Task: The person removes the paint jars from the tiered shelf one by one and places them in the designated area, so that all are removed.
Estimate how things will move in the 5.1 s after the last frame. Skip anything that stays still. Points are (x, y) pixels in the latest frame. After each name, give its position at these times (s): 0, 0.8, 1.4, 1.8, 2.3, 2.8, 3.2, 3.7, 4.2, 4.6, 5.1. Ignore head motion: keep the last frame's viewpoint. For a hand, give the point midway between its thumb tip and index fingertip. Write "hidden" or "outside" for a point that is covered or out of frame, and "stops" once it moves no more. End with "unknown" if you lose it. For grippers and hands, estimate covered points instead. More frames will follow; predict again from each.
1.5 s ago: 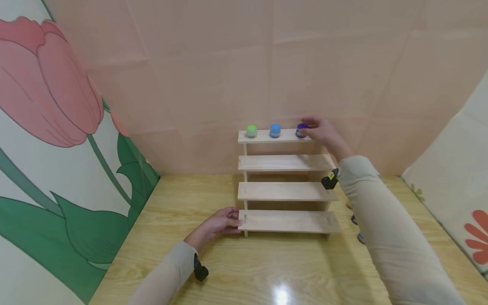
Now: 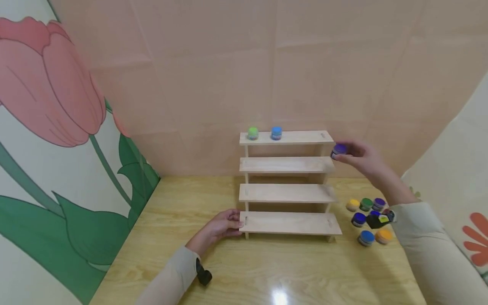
purple-lidded paint jar: (339, 152) (376, 186) (395, 204) (403, 212) (405, 223) (402, 230) stops
right hand: (345, 150) (385, 183) (403, 201) (410, 209) (412, 223) (410, 230) (409, 231) (411, 222) (401, 191) (383, 172) (363, 156)

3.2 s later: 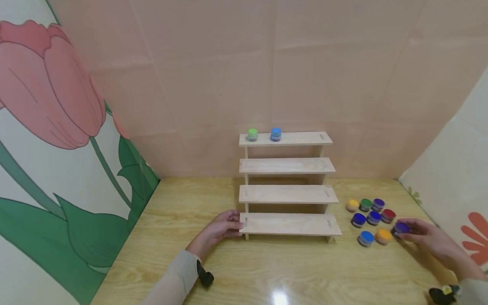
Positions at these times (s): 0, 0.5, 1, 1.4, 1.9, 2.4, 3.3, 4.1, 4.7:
right hand: (408, 231) (410, 222) (400, 191) (382, 172) (361, 156) (342, 146) (316, 134) (294, 129) (284, 129)

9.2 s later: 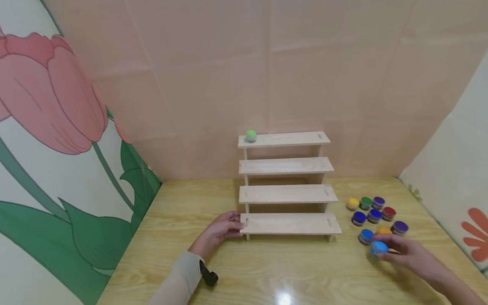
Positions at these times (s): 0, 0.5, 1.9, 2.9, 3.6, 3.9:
right hand: (385, 245) (382, 254) (351, 194) (311, 157) (287, 142) (277, 137)

